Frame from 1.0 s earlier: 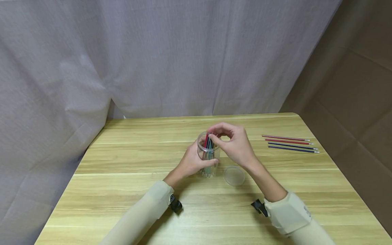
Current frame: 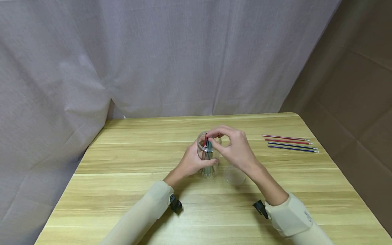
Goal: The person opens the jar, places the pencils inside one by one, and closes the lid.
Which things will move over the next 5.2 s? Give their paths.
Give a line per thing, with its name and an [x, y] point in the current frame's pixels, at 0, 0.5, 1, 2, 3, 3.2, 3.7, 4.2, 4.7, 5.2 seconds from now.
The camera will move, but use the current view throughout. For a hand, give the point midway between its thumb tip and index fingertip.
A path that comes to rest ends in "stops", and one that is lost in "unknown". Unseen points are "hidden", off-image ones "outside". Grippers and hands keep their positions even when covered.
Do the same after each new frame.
dark blue pencil with eraser: [293, 150] [293, 150] [293, 150] [305, 151] [300, 169] [300, 170] [250, 150] [264, 163] [259, 163] hidden
right hand: [215, 138] [249, 126] [277, 139] [274, 148] [262, 151] [259, 150] [254, 146] [248, 143] [245, 136] [246, 128]

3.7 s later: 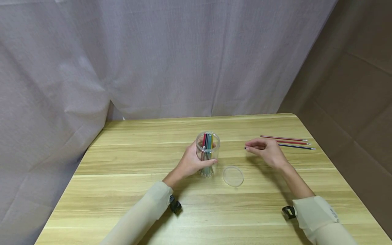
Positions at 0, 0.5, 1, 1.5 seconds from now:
dark blue pencil with eraser: [247, 148] [259, 160] [250, 156] hidden
right hand: [252, 147] [246, 143] [243, 137] [244, 128]

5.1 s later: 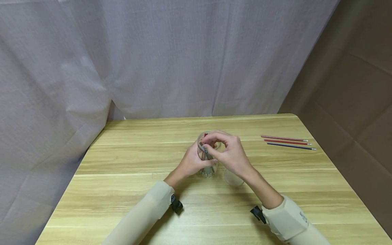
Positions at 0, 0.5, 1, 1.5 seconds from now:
right hand: [210, 144] [210, 141] [229, 132] [258, 128]

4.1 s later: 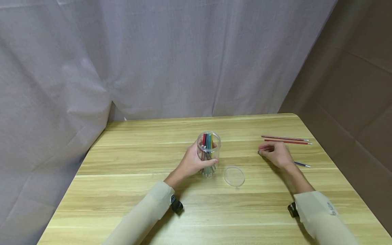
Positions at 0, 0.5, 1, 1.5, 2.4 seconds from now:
dark blue pencil with eraser: [298, 163] [252, 148] [255, 153] [245, 154] [231, 134]
right hand: [265, 150] [258, 146] [248, 142] [243, 135] [242, 110]

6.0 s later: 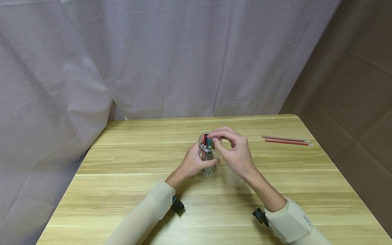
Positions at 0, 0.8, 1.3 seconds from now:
right hand: [217, 139] [235, 130] [261, 121]

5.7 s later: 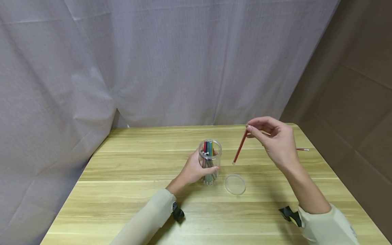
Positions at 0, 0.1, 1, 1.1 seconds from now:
red pencil with eraser: [241, 146] [241, 142] [235, 130] [232, 131]
right hand: [254, 127] [257, 123] [254, 111] [251, 112]

